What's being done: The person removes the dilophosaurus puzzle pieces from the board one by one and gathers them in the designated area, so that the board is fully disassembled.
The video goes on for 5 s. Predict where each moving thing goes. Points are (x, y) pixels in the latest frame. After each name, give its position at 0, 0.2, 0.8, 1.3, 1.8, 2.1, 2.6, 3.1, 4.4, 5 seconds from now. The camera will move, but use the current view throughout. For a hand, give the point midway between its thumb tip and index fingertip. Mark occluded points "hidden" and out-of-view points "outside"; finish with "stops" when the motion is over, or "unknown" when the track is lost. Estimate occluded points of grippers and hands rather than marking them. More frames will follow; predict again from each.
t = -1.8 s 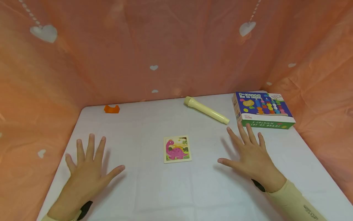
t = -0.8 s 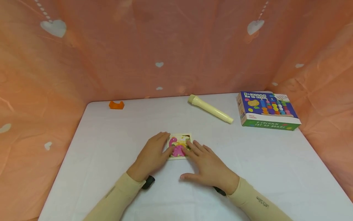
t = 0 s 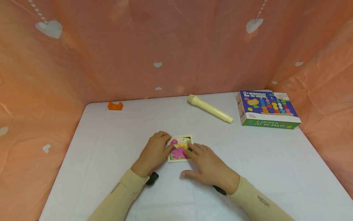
puzzle piece with pink dinosaur head: (174, 142) (174, 142) (174, 142) (174, 142) (174, 142) (174, 142) (174, 142) (174, 141) (173, 142) (135, 140)
left hand: (170, 143) (170, 143) (171, 143) (171, 144) (171, 144) (172, 143) (171, 142) (172, 143) (169, 138) (131, 137)
right hand: (180, 162) (177, 160) (176, 158) (178, 155) (181, 149) stops

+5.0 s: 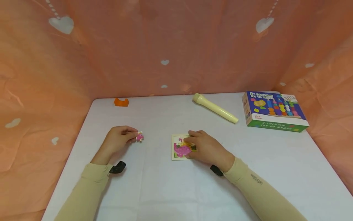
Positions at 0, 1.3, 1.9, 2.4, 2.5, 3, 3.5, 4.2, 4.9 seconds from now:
pale cream sky puzzle piece: (185, 139) (185, 139) (185, 139) (185, 139) (185, 139) (185, 139) (185, 138) (184, 138) (146, 132)
left hand: (136, 133) (149, 135) (178, 141) (179, 141) (179, 141) (179, 141) (180, 139) (177, 135) (140, 131)

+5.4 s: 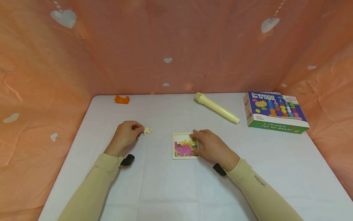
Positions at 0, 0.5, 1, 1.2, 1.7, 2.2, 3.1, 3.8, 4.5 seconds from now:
corner puzzle piece with dark green leaves: (192, 138) (192, 138) (192, 138) (192, 138) (194, 138) (193, 137) (165, 129) (158, 128) (158, 128)
left hand: (141, 129) (151, 130) (185, 139) (189, 141) (189, 141) (189, 141) (162, 132) (154, 131) (164, 144)

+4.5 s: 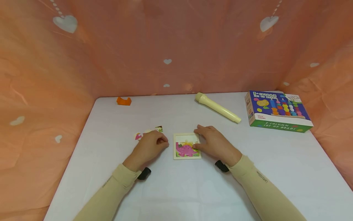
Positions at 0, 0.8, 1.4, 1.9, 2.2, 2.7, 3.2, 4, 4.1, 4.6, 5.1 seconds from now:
pink and green dinosaur neck puzzle piece: (180, 146) (180, 146) (180, 146) (181, 146) (181, 145) (180, 146) (168, 145) (139, 146) stops
left hand: (165, 144) (178, 147) (177, 146) (177, 146) (177, 144) (178, 143) (165, 143) (135, 143) (135, 143) (135, 142) (173, 142)
right hand: (191, 139) (185, 149) (185, 149) (185, 149) (185, 149) (185, 149) (184, 149) (186, 144) (188, 143) (192, 143) unknown

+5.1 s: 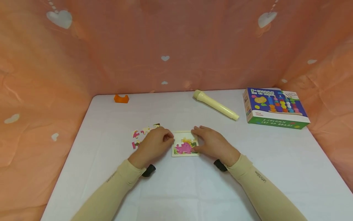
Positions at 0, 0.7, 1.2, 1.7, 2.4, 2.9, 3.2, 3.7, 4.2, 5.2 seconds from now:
pink and yellow dinosaur back puzzle piece: (185, 143) (185, 143) (187, 142) (185, 142) (183, 142) (150, 141) stops
left hand: (171, 140) (184, 143) (184, 142) (184, 139) (180, 135) (146, 135) (142, 135) (143, 134) (160, 136) (188, 141)

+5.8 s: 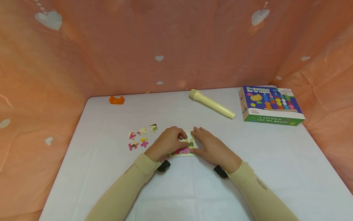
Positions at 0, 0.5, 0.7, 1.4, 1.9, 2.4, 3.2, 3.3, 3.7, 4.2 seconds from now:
orange and green foliage puzzle piece: (190, 144) (190, 144) (191, 145) (190, 145) (190, 144) (164, 138) (154, 138) (154, 138) hidden hidden
left hand: (186, 143) (186, 145) (186, 145) (186, 142) (186, 141) (160, 136) (150, 137) (151, 136) (168, 146) (174, 151)

